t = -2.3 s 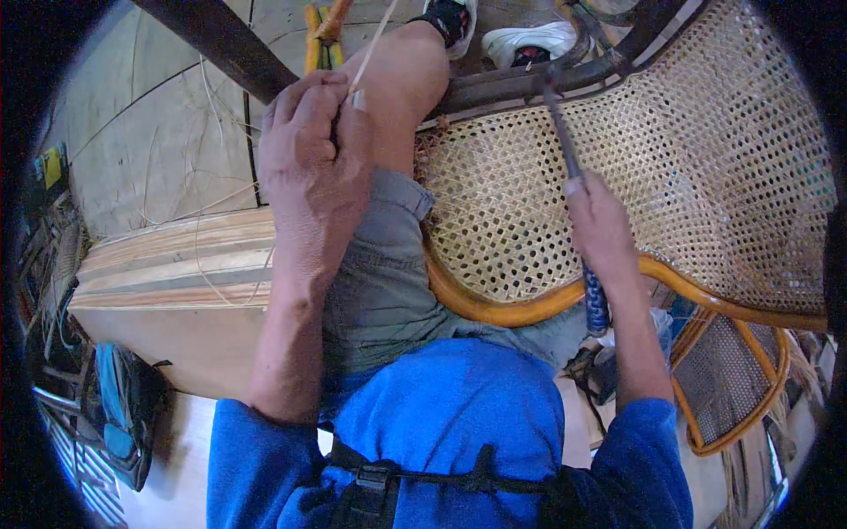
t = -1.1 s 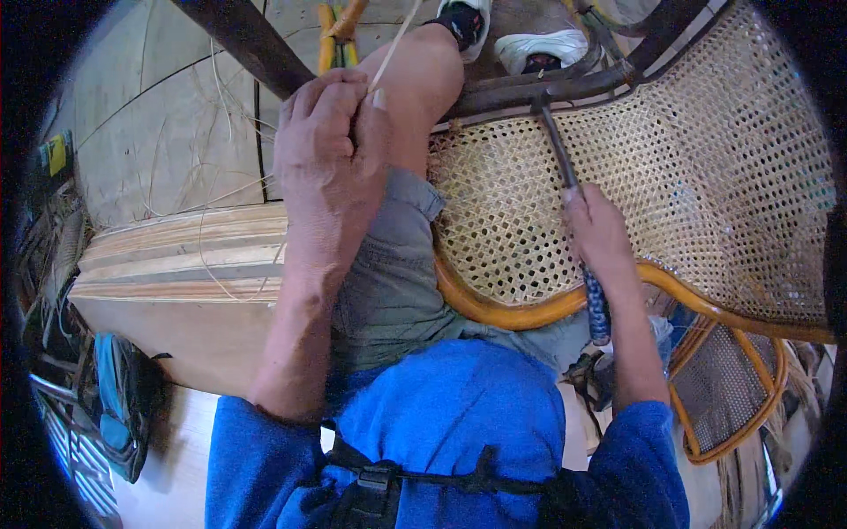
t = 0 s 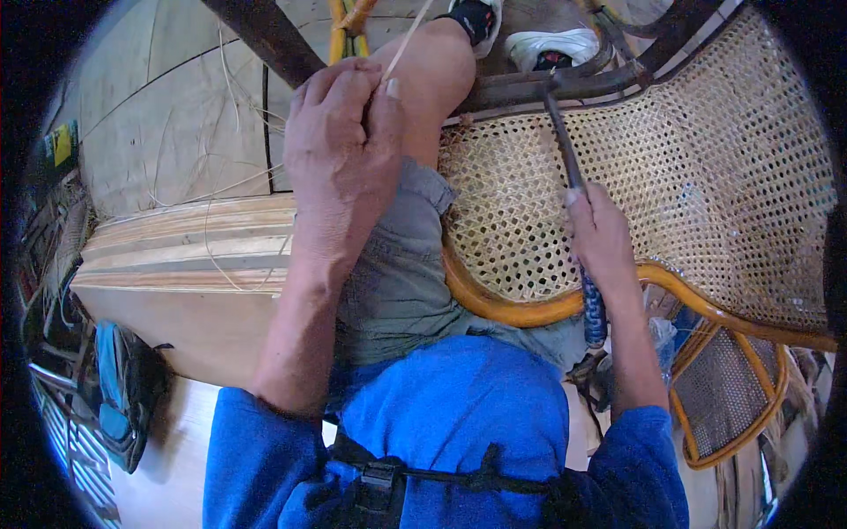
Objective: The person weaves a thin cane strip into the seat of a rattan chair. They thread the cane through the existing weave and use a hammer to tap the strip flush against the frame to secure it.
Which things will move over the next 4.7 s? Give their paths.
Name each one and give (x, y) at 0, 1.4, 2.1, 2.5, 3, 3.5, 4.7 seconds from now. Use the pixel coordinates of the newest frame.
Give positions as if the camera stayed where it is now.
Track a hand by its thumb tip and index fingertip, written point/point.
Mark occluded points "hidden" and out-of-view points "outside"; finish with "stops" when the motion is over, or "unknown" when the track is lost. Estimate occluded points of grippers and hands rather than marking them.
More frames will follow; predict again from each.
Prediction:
hammer with blue wrapped handle: (578, 205) (551, 219) (578, 272) (564, 274) (534, 218) (528, 227) (545, 285)
thin cane strip: (371, 99) (347, 126) (346, 146) (356, 307) (329, 317) (327, 312) (345, 285)
left hand: (383, 94)/(377, 80) (425, 92)/(422, 78) (503, 142)/(488, 141) (513, 295)/(494, 284) (521, 314)/(504, 288) (512, 306)/(504, 291) (496, 334)/(504, 294)
right hand: (571, 194)/(574, 210) (540, 202)/(545, 214) (571, 271)/(567, 268) (553, 275)/(552, 266) (531, 230)/(525, 192) (523, 239)/(525, 203) (538, 303)/(543, 262)

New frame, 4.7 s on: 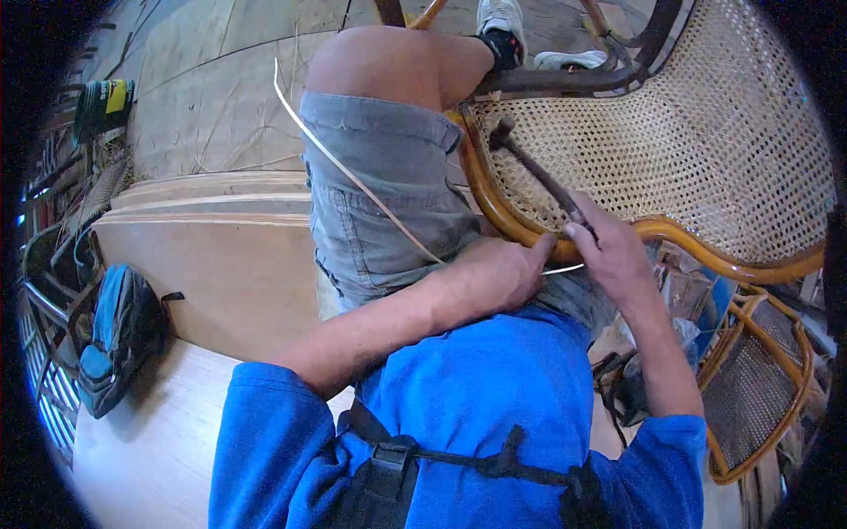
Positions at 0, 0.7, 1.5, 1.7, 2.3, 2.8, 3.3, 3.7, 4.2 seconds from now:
hammer with blue wrapped handle: (576, 216) (573, 241) (585, 297) (574, 298) (573, 293) (579, 293) (585, 294) (585, 309) (596, 306)
left hand: (532, 272)/(539, 236) (528, 269)/(533, 239) (494, 222)/(501, 230) (502, 224)/(505, 236) (499, 223)/(504, 229) (498, 230)/(502, 228) (498, 227)/(501, 223) stops
right hand: (572, 231)/(573, 197) (575, 254)/(578, 220) (575, 316)/(585, 310) (567, 308)/(578, 303) (569, 301)/(581, 306) (573, 302)/(582, 308) (580, 305)/(587, 313) (580, 318)/(588, 323) (590, 317)/(593, 325)

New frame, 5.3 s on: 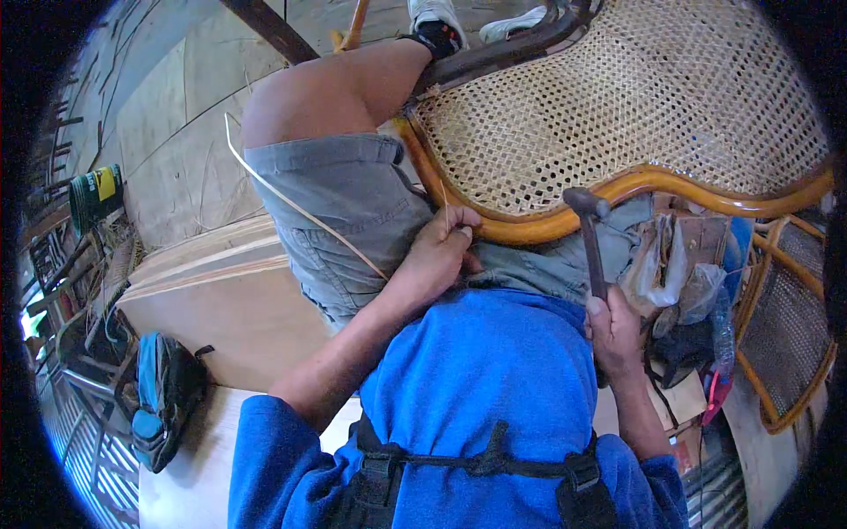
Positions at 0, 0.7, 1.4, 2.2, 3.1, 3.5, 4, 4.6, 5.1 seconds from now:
hammer with blue wrapped handle: (598, 284) (593, 290) (596, 285) (599, 284) (608, 282) (629, 274) (639, 263) (622, 278) (643, 265)
thin cane strip: (344, 241) (343, 240) (342, 238) (340, 242) (340, 239) (378, 249) (394, 229) stops
rattan chair with woven cane seat: (611, 103) (617, 105) (618, 105) (617, 105) (621, 103) stops
left hand: (470, 229)/(478, 219) (469, 229)/(477, 220) (471, 231)/(478, 222) (467, 230)/(475, 221) (466, 233)/(474, 222) (545, 244)/(573, 212) (549, 243)/(578, 218) stops
right hand: (590, 298)/(595, 306) (586, 295)/(595, 302) (590, 292)/(597, 301) (595, 289)/(600, 302) (602, 284)/(605, 294) (613, 289)/(618, 284) (632, 273)/(630, 273) (616, 279)/(619, 288) (638, 271)/(637, 280)

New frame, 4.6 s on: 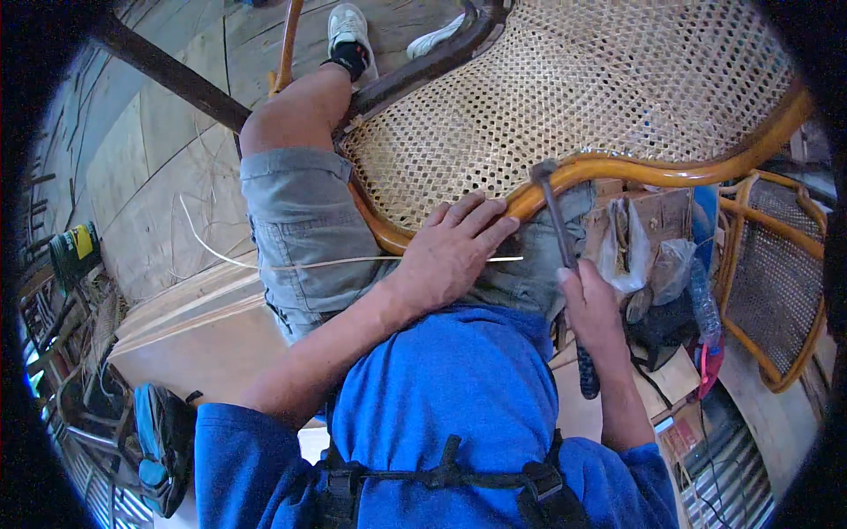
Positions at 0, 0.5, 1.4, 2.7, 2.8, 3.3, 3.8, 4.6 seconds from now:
hammer with blue wrapped handle: (572, 271) (589, 254) (586, 253) (595, 248) (591, 255) (597, 251) (597, 244) (575, 267)
right hand: (564, 274)/(570, 282) (584, 262)/(587, 271) (580, 256)/(587, 267) (589, 247)/(592, 258) (582, 253)/(587, 264) (589, 246)/(590, 256) (589, 245)/(591, 253) (567, 277)/(574, 287)

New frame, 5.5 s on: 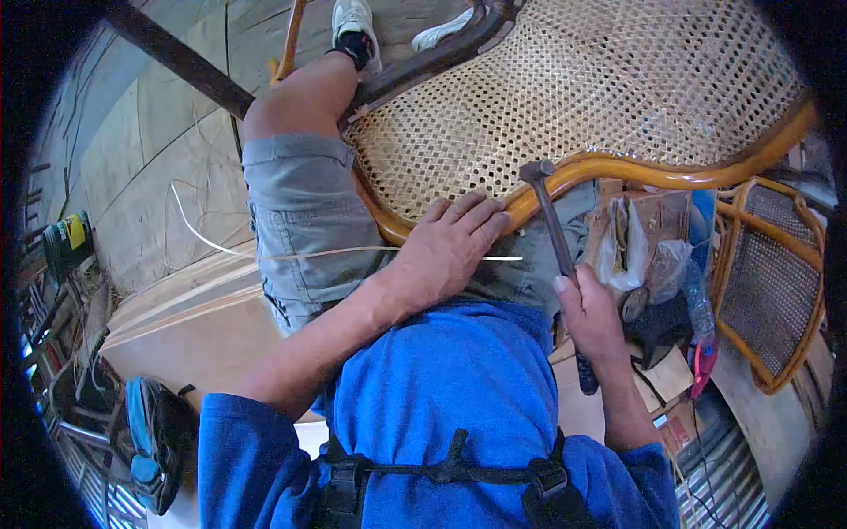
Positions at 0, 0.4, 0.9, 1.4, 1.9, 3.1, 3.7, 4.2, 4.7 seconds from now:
hammer with blue wrapped handle: (566, 271) (588, 299) (565, 314) (579, 314) (579, 314) hidden hidden hidden hidden
thin cane strip: (331, 250) (329, 254) (362, 269) (392, 289) (523, 249) (446, 232) (407, 272) (390, 288) (402, 268)
small dark cutting pliers: hidden hidden hidden hidden hidden (566, 295) (587, 316) (583, 291) (587, 290)
left hand: (477, 249)/(500, 217) (483, 212)/(482, 191) (538, 279)/(538, 296) (549, 319)/(543, 300) (580, 189)/(577, 191) (575, 263)/(580, 265) (553, 268)/(541, 271) (527, 259)/(527, 260) (531, 284)/(524, 280)
right hand: (560, 280)/(570, 290) (572, 310)/(572, 315) (578, 299)/(578, 288) (653, 208)/(639, 202) (591, 215)/(587, 207) (557, 306)/(564, 300) (570, 306)/(565, 288) (560, 286)/(558, 269) (557, 291)/(566, 262)

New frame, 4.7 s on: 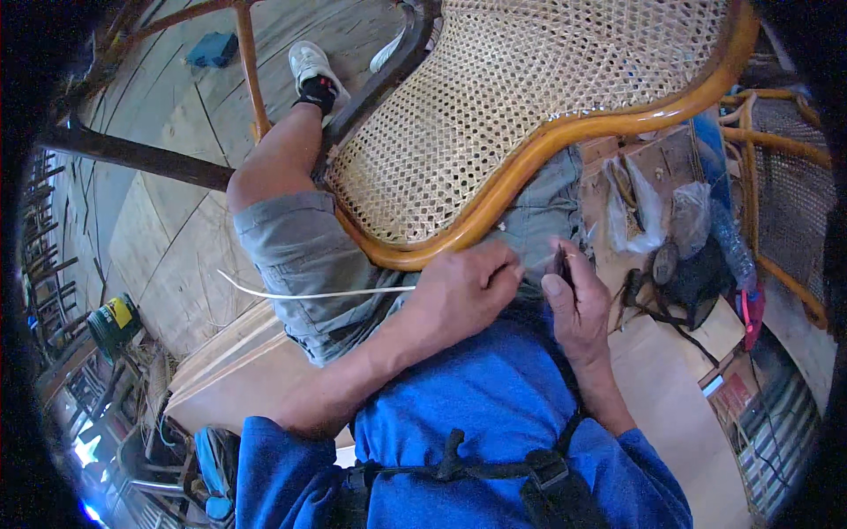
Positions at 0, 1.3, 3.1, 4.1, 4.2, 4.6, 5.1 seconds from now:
thin cane strip: (384, 290) (369, 329) (743, 278) (531, 285) stops
small dark cutting pliers: (562, 271) (598, 315) (585, 275) stops
left hand: (515, 276)/(510, 272) (473, 311)/(474, 309) (608, 49)/(605, 32) (536, 121)/(530, 122) (529, 116)/(520, 120) (529, 146)/(520, 127) (544, 160)/(535, 131)
right hand: (545, 277)/(553, 242) (586, 295)/(587, 269) unknown

